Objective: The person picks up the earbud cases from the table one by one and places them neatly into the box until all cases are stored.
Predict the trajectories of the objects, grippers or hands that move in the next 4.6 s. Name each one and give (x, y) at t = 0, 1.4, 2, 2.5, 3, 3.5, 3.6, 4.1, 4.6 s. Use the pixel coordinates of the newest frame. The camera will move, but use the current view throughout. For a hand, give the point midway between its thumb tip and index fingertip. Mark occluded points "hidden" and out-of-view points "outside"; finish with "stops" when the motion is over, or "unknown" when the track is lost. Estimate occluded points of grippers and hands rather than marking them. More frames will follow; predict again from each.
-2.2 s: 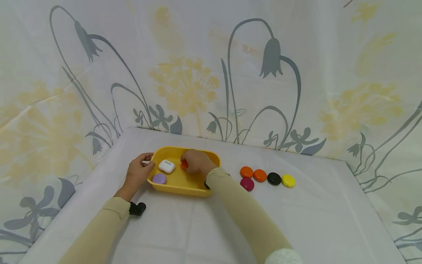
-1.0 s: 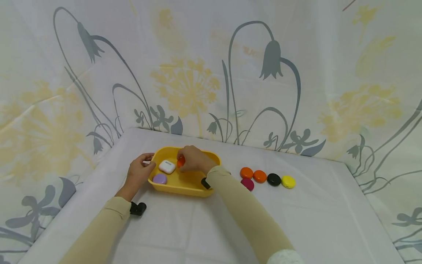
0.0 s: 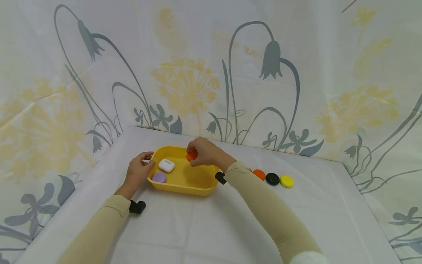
round orange earbud case: (193, 155) (226, 159) (239, 165) (251, 171) (256, 178) (259, 182) (259, 183) stops
right hand: (192, 158) (224, 162) (237, 168) (248, 173) (253, 180) (257, 184) (257, 185) stops

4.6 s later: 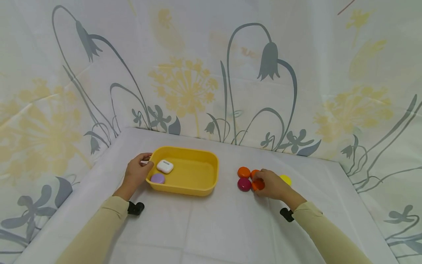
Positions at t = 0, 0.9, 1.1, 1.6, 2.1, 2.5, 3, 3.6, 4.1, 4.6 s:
right hand: (255, 188) (254, 184) (254, 182) (247, 178) (237, 172) (229, 167) (221, 163) (210, 160) (195, 159) (185, 161)

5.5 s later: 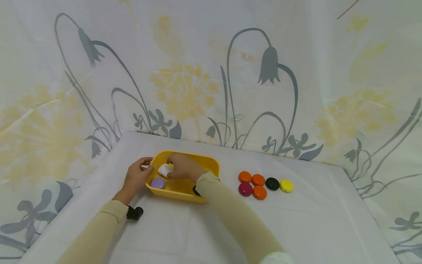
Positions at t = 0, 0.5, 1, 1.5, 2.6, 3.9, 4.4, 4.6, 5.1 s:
white earbud case: (166, 171) (164, 170) (165, 170) (165, 170) (167, 165) (179, 162) (185, 163) (187, 162) (192, 164)
right hand: (170, 169) (167, 171) (168, 172) (169, 172) (170, 165) (182, 162) (188, 164) (190, 164) (195, 165)

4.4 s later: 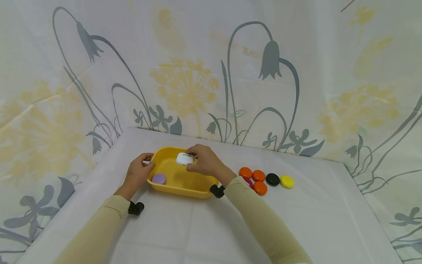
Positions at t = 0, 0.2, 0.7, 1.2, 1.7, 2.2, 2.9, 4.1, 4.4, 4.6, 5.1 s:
white earbud case: (185, 159) (188, 159) (193, 160) (201, 162) (209, 163) (216, 166) (232, 169) (272, 184) (276, 187) (277, 188) (277, 191)
right hand: (188, 160) (191, 160) (196, 162) (203, 163) (212, 164) (219, 167) (235, 169) (275, 184) (278, 187) (279, 189) (278, 192)

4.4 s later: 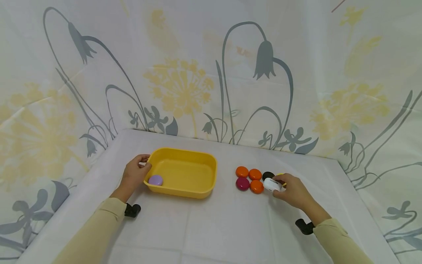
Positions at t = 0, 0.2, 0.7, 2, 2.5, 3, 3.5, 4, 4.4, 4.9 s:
right hand: (274, 185) (276, 187) (275, 190) (271, 187) (267, 185) (258, 180) (248, 176) (238, 174) (230, 173) (218, 170)

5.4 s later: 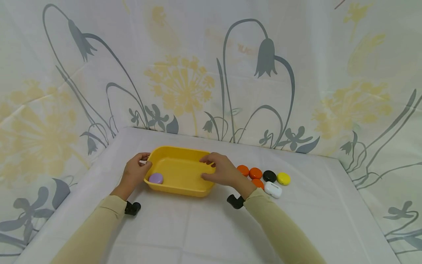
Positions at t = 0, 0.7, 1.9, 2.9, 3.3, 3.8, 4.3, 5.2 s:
right hand: (203, 169) (186, 171) (160, 173) (155, 175) (155, 176) (156, 177) stops

